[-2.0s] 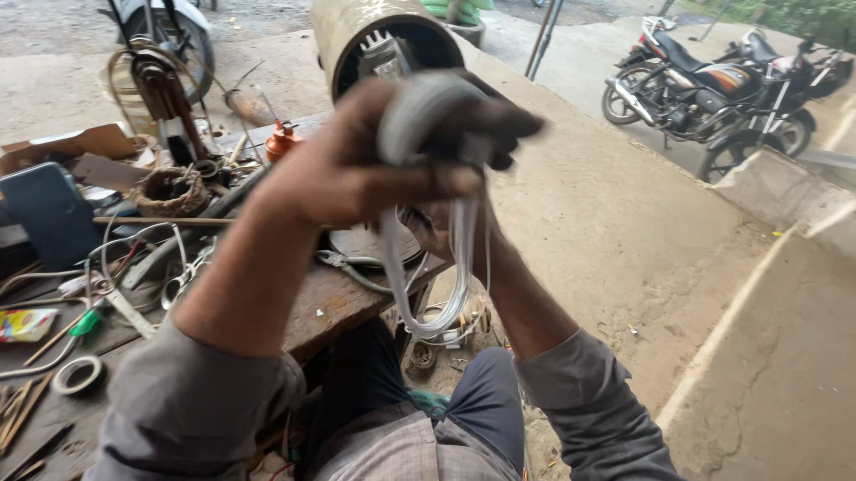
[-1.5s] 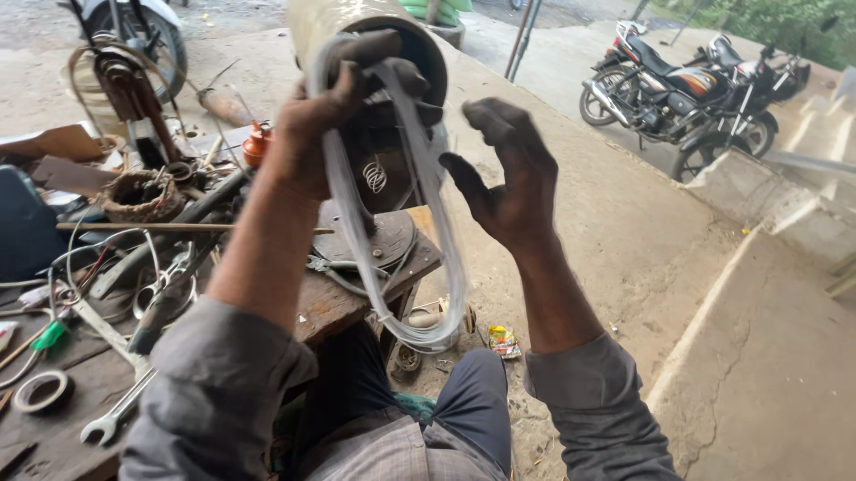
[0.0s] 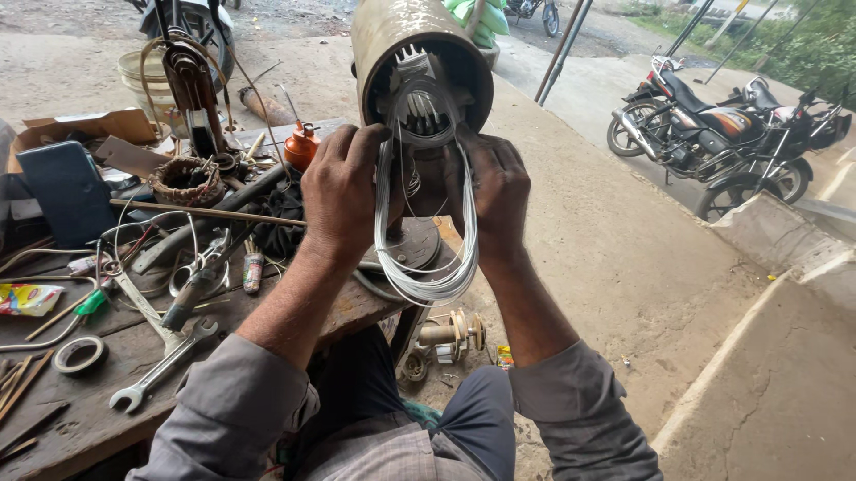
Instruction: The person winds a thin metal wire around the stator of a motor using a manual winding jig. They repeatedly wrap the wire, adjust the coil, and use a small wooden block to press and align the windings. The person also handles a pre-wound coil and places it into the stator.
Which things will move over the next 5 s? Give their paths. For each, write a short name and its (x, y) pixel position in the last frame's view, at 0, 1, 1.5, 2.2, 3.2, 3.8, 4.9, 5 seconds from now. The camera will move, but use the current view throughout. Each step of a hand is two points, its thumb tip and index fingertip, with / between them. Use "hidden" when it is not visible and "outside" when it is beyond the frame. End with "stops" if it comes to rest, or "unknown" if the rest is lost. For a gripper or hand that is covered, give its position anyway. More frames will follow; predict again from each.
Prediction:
silver wire coil: (425, 214) (447, 181) (434, 196) (439, 186) (425, 173) (425, 178) (427, 147) (418, 154)
left hand: (400, 165)/(383, 126) (402, 159)/(406, 137) (391, 170)/(399, 145) (397, 157)/(396, 137) (379, 127)/(375, 113) (376, 141)/(375, 98) (385, 130)/(386, 115) (382, 135)/(387, 118)
right hand: (450, 152)/(459, 126) (462, 126)/(471, 103) (457, 140)/(460, 114) (464, 134)/(463, 119) (435, 143)/(460, 132) (433, 149)/(464, 135) (425, 137)/(477, 117) (429, 131)/(471, 115)

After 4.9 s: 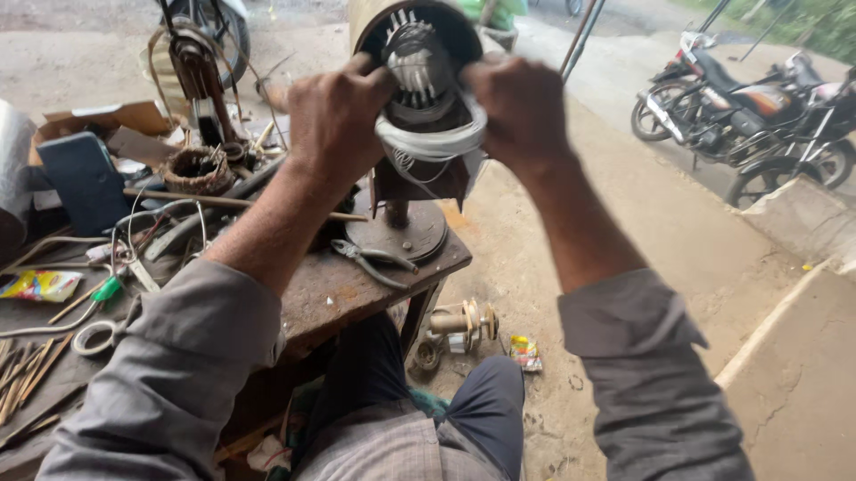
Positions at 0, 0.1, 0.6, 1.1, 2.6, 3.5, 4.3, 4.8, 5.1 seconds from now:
silver wire coil: (428, 131) (419, 139) (441, 148) (458, 121) (423, 99) (437, 99) (421, 87) (432, 93) (422, 91)
left hand: (385, 114)/(386, 98) (382, 120)/(387, 102) (389, 127)/(390, 112) (412, 127)/(411, 100) (389, 124)/(404, 99) (421, 145)/(418, 97) (386, 103)/(411, 81) (431, 102)/(442, 40) (416, 119)/(432, 65)
right hand: (424, 121)/(480, 99) (429, 114)/(474, 97) (450, 115)/(470, 103) (458, 99)/(475, 79) (458, 99)/(452, 95) (476, 94)/(475, 74) (458, 90)/(438, 66) (463, 94)/(446, 72) (459, 97)/(443, 75)

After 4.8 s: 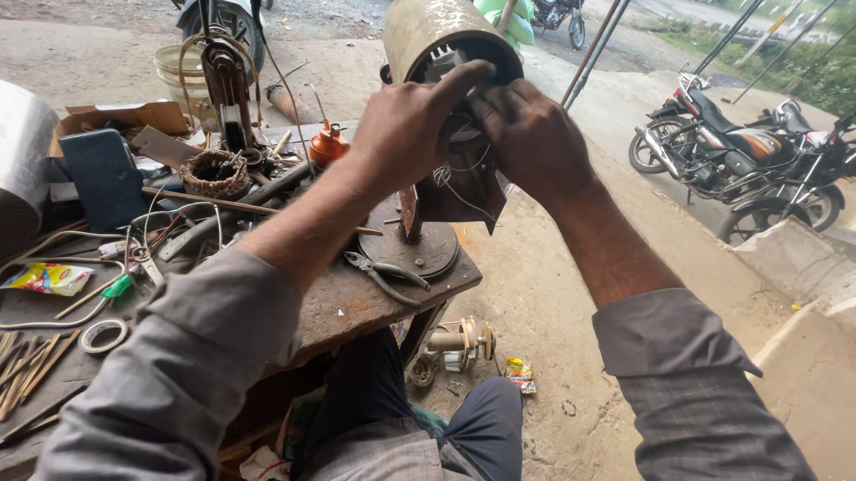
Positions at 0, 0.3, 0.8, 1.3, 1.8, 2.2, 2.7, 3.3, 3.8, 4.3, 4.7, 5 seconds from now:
silver wire coil: (463, 118) (454, 115) (435, 114) (453, 127) (440, 108) (446, 123) (446, 123) (446, 90) (439, 87) (435, 93) (452, 112) (438, 118)
rusty metal swivel cradle: (452, 191) (452, 191) (452, 191) (452, 191) (452, 191) (445, 187) (427, 147) (433, 172) (425, 185) stops
left hand: (461, 126)/(479, 70) (446, 141)/(468, 92) (423, 117)/(433, 100) (411, 151)/(421, 135) (407, 142)/(406, 125) (389, 129)/(380, 107) (333, 149)/(316, 134) (477, 231)/(480, 203) (389, 137)/(398, 124) (384, 138)/(383, 118) (449, 116)/(454, 95) (428, 127)/(433, 112)
right hand: (493, 121)/(479, 99) (489, 123)/(475, 101) (467, 109)/(456, 98) (490, 152)/(489, 134) (473, 147)/(475, 120) (473, 185)/(500, 160) (572, 179)/(593, 172) (443, 133)/(466, 75) (426, 126)/(452, 88) (414, 98)/(435, 64) (454, 124)/(450, 100) (441, 137)/(450, 110)

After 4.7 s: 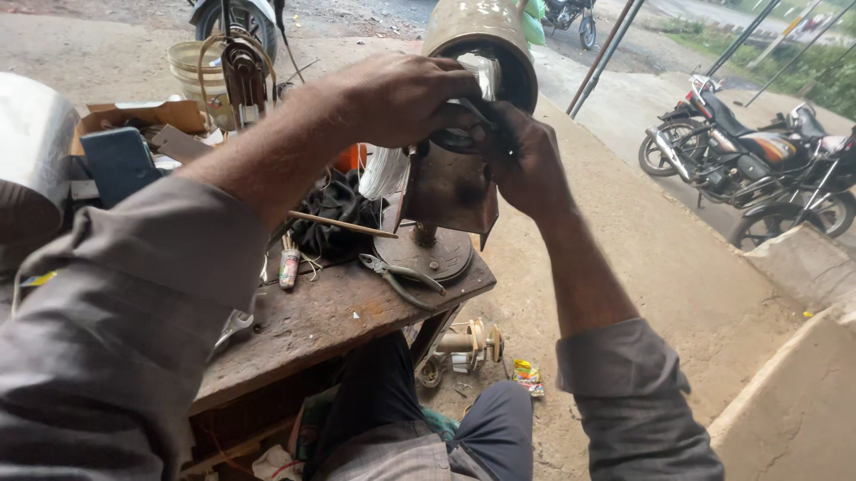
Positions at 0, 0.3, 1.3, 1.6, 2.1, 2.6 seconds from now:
silver wire coil: (475, 118) (459, 122) (448, 127) (436, 134) (431, 122) (440, 122)
left hand: (473, 122)/(478, 101) (450, 132)/(455, 117) (437, 139)/(423, 124) (414, 139)/(426, 114) (413, 110)/(430, 101) (421, 138)/(416, 116)
right hand: (477, 129)/(474, 106) (462, 141)/(472, 115) (450, 145)/(459, 124) (447, 149)/(456, 131) (457, 144)/(462, 126) (460, 145)/(454, 138)

